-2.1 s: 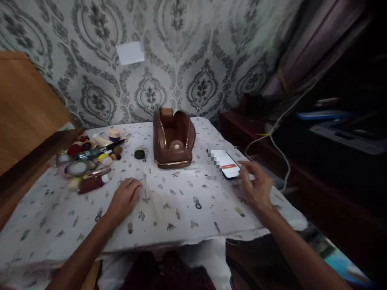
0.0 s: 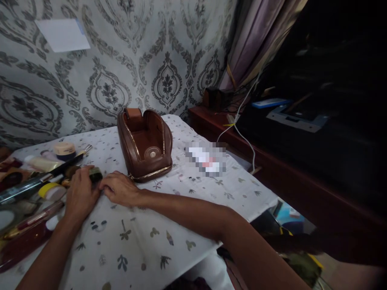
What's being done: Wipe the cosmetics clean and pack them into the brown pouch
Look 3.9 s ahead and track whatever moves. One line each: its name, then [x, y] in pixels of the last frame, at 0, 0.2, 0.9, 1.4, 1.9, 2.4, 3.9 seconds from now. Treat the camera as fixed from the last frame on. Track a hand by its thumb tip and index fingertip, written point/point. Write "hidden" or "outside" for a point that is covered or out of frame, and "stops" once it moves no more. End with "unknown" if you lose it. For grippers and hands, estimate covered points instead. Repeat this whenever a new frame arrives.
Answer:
left hand: [100, 179]/[96, 166] [94, 174]/[88, 166] [95, 176]/[98, 170] [96, 176]/[98, 171] [95, 178]/[97, 171] [96, 178]/[98, 172] [98, 182]/[97, 174]

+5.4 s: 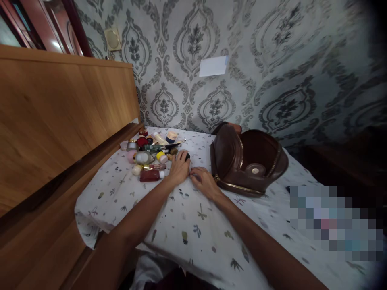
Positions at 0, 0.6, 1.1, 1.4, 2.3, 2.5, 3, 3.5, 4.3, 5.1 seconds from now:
tall dark green bottle: [154, 148] [154, 148] [161, 148] [163, 147] [165, 148] [167, 147] [178, 150] [174, 158] [178, 161] [180, 156]
left hand: [188, 165]/[190, 163] [186, 164]/[190, 157] [155, 149]/[159, 146] [155, 148]/[160, 145] [158, 150]/[162, 144] [159, 148]/[163, 143] [174, 155]/[174, 145] [167, 148]/[165, 149] [140, 126]/[139, 126] unknown
right hand: [192, 176]/[189, 176] [192, 176]/[189, 176] [193, 176]/[188, 176] [193, 176]/[188, 176] [193, 176]/[189, 176] [194, 176]/[189, 176] [193, 176]/[189, 176] [193, 176]/[188, 176] [177, 169]/[179, 156] [179, 164]/[183, 152]

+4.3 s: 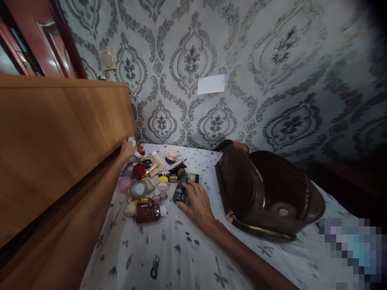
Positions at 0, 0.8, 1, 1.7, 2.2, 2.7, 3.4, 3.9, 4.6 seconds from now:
tall dark green bottle: [180, 188] [182, 181] stops
red jar with rose-gold lid: [140, 150] [142, 148] [143, 147] [169, 168] [191, 201] [202, 221] [196, 219] [199, 221] [196, 225]
white wipe: [132, 141] [136, 146] [137, 148] [157, 177] [174, 216] [183, 238] [181, 223] [183, 233] [187, 235]
right hand: [180, 201]/[181, 184] [181, 193]/[186, 177] [186, 186]/[189, 177] [179, 190]/[183, 176] [187, 215]/[192, 192] [194, 235]/[199, 206] [191, 234]/[197, 212] [195, 234]/[197, 211] [193, 237]/[194, 211]

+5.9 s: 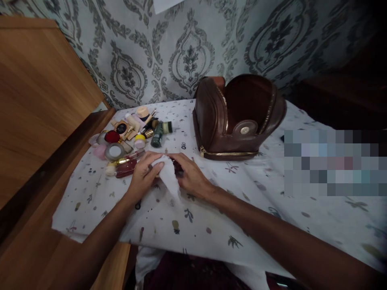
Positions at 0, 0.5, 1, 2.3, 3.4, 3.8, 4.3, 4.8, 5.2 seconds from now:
red jar with rose-gold lid: [176, 167] [176, 170] [163, 177] [162, 174] [166, 165] [169, 162] [167, 164] [171, 161] [171, 161]
white wipe: [167, 173] [168, 172] [165, 163] [160, 158] [152, 158] [151, 163] [151, 160] [156, 166] [160, 170]
left hand: [163, 163]/[168, 156] [162, 161]/[165, 156] [159, 157]/[160, 160] [153, 161]/[157, 152] [152, 156]/[152, 153] [148, 164]/[154, 159] [152, 169]/[156, 151] [158, 164]/[164, 150] [159, 166]/[166, 151]
right hand: [169, 173]/[162, 156] [165, 179]/[163, 154] [163, 187]/[161, 152] [161, 182]/[166, 148] [172, 161]/[167, 153] [174, 156]/[170, 156] [172, 158]/[168, 157] [176, 155]/[171, 151] [176, 153]/[174, 154]

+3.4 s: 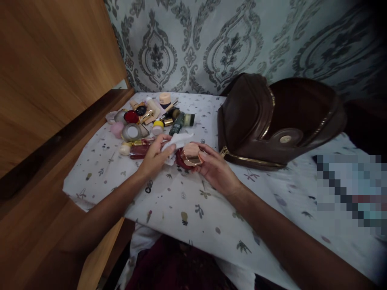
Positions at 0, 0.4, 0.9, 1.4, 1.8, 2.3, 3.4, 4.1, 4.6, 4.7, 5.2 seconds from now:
red jar with rose-gold lid: [189, 156] [193, 154] [190, 155] [195, 153] [195, 154] [197, 155] [199, 152] [197, 151] [200, 149] [202, 147] [199, 162]
white wipe: [174, 146] [172, 151] [174, 148] [178, 155] [181, 160] [183, 159] [184, 153] [189, 155] [192, 159] [188, 159] [181, 156]
left hand: [176, 144]/[174, 141] [169, 151]/[176, 148] [174, 157]/[182, 139] [182, 154]/[188, 140] [182, 155]/[190, 142] [182, 158]/[195, 143] [183, 159]/[194, 142] [179, 162]/[197, 146] [184, 167]/[204, 162] [181, 162]/[197, 156] [179, 158]/[187, 152]
right hand: [198, 153]/[192, 145] [201, 149]/[195, 148] [199, 151]/[192, 148] [202, 148]/[196, 143] [204, 146]/[199, 147] [206, 144]/[200, 143] [204, 145]/[199, 143] [205, 143]/[204, 145] [207, 145]/[205, 143] [204, 149]/[203, 141] [192, 173]/[198, 154]

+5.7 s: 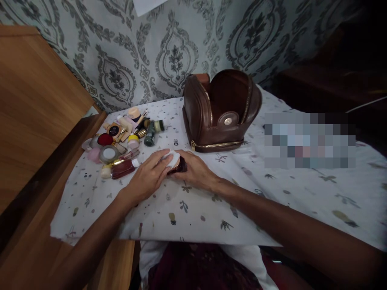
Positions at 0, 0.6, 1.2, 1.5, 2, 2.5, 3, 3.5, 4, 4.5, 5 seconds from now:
red jar with rose-gold lid: [177, 164] [174, 163] [178, 162] [178, 162] [180, 164] [171, 164] [171, 162] [172, 165] [175, 164] [175, 160] [168, 164]
white wipe: [172, 160] [155, 163] [167, 156] [164, 167] [174, 169] [155, 160] [169, 179] [165, 149] [159, 162] [156, 162] [150, 161]
left hand: [168, 168]/[176, 156] [161, 153]/[160, 150] [166, 168]/[172, 154] [158, 170]/[172, 161] [169, 172]/[181, 164] [159, 154]/[153, 164] [173, 181]/[174, 174] [171, 149]/[165, 155] [165, 162]/[162, 161] [160, 162]/[160, 159] [156, 161]/[156, 158]
right hand: [171, 173]/[169, 158] [171, 176]/[171, 146] [172, 174]/[173, 142] [173, 173]/[174, 140] [174, 172]/[172, 139] [172, 173]/[172, 138] [171, 172]/[175, 136] [170, 174]/[171, 138] [170, 173]/[166, 153] [168, 169]/[167, 149] [170, 162]/[170, 146]

